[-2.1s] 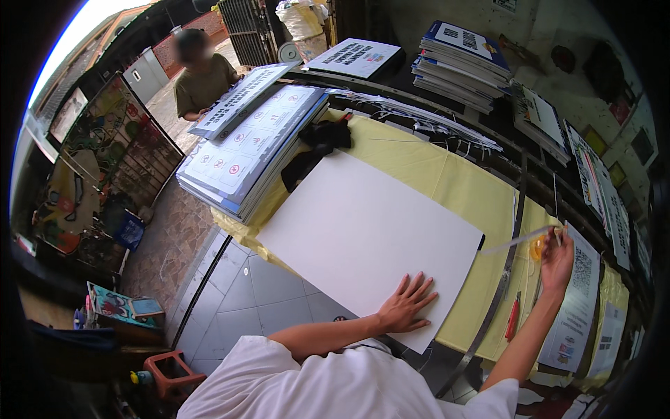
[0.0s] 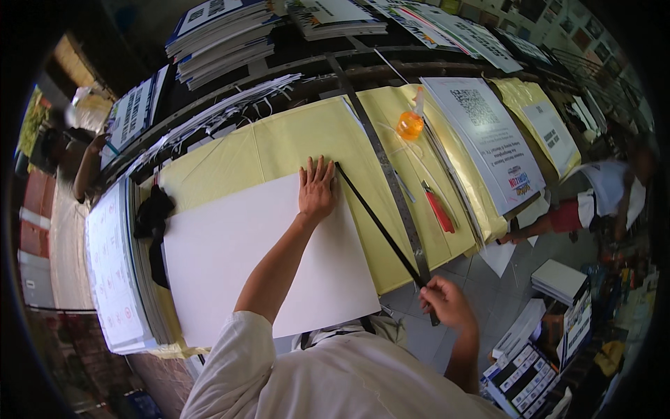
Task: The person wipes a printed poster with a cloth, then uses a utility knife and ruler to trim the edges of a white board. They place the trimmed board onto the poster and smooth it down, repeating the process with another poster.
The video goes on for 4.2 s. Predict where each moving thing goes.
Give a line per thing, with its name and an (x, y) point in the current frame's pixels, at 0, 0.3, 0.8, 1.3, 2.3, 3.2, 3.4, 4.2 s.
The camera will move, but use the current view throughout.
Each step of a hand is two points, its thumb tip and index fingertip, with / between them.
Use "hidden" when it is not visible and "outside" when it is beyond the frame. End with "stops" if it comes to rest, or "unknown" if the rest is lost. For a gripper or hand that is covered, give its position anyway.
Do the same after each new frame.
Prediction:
long black-and-white offcut strip: (383, 230) (369, 231) (366, 231) (366, 231) (366, 231) (366, 231) (366, 231) (354, 214)
red utility knife: (439, 209) (439, 209) (439, 209) (449, 202) (340, 176) (439, 205) (437, 199) (437, 199)
right hand: (423, 289)/(423, 294) (402, 302)/(403, 305) (410, 292)/(420, 288) (439, 197)/(446, 191) (342, 193)/(344, 169) (416, 195)/(421, 181) (353, 179)/(357, 175) (374, 144)/(373, 145)

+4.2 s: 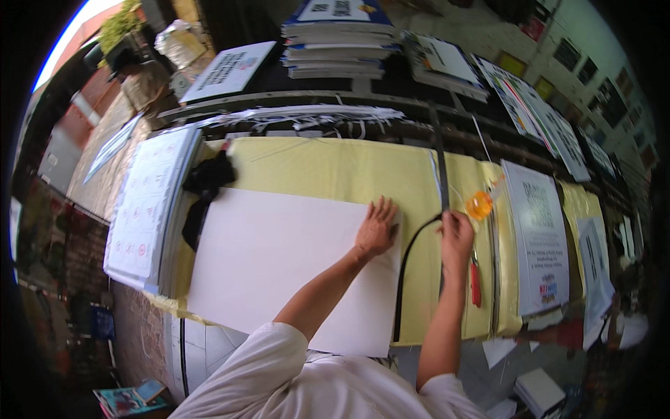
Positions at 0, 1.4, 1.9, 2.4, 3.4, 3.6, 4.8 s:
white Anime Exhibition poster board: (295, 267) (295, 267) (295, 267) (295, 267) (295, 267) (295, 267) (299, 282)
long black-and-white offcut strip: (403, 267) (246, 274) (309, 110) (342, 120) (323, 113) hidden hidden
left hand: (395, 227)/(394, 205) (157, 263)/(158, 254) (242, 124)/(249, 120) (345, 135)/(344, 137) (264, 122)/(247, 130) (225, 209)/(210, 198) (215, 268)/(196, 262)
right hand: (447, 213)/(445, 212) (456, 265)/(450, 263) (392, 118)/(394, 122) (362, 104)/(370, 105) (390, 123)/(404, 116) (396, 238)/(418, 225) (391, 294)/(417, 284)

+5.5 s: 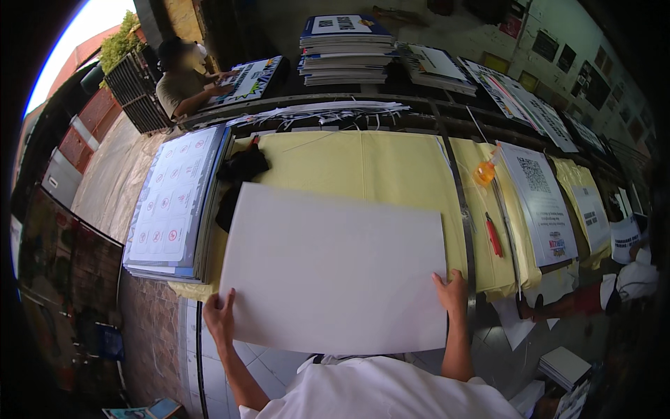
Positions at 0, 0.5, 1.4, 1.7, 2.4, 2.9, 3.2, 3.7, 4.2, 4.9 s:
white Anime Exhibition poster board: (337, 270) (311, 139) (354, 223) stops
black cloth: (242, 170) (242, 170) (242, 170) (242, 170) (242, 170) (242, 170) (243, 166) (212, 115) (400, 231) (366, 189)
left hand: (231, 292)/(224, 299) (176, 220)/(162, 205) (256, 245)/(242, 233) (261, 248)/(241, 237) (322, 252)/(302, 234) (268, 196)/(249, 187) (242, 174)/(225, 162) (178, 99)/(163, 100) (356, 233)/(334, 204) (361, 254)/(330, 234)
right hand: (435, 276)/(454, 272) (539, 206)/(500, 198) (438, 216)/(447, 205) (431, 229)/(438, 217) (433, 228)/(438, 219) (431, 233)/(436, 223) (430, 239)/(435, 226) (419, 239)/(430, 213) (405, 252)/(409, 227) (328, 193)/(342, 170)

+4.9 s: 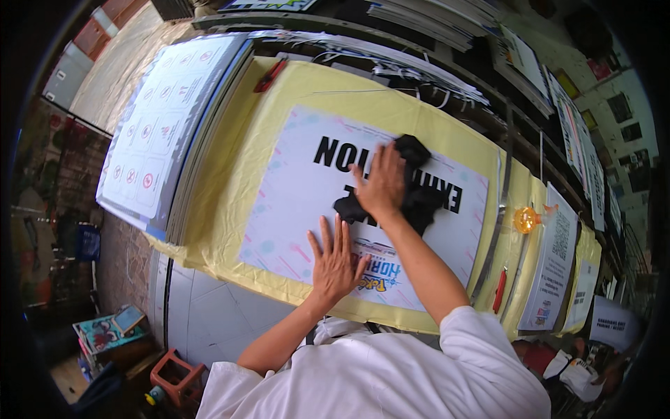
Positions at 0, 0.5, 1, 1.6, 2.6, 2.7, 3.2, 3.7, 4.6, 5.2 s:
black cloth: (403, 185) (334, 140) (291, 215) (326, 225) (302, 160) (330, 160) (459, 214) (327, 242) (378, 264) (438, 277)
left hand: (368, 257)/(341, 223) (378, 265)/(342, 230) (274, 278)/(219, 275) (276, 208)/(264, 186) (266, 210)/(244, 191) (265, 209)/(246, 189) (270, 207)/(251, 189) (275, 211)/(255, 191) (286, 202)/(252, 169) (246, 167)/(245, 170)
right hand: (355, 167)/(382, 144) (277, 141)/(299, 107) (243, 234)/(253, 198) (299, 232)/(310, 203) (277, 163)/(283, 139) (307, 154)/(319, 131) (445, 203)/(461, 190) (305, 252)/(312, 224) (362, 263)/(367, 247) (443, 265)/(456, 262)

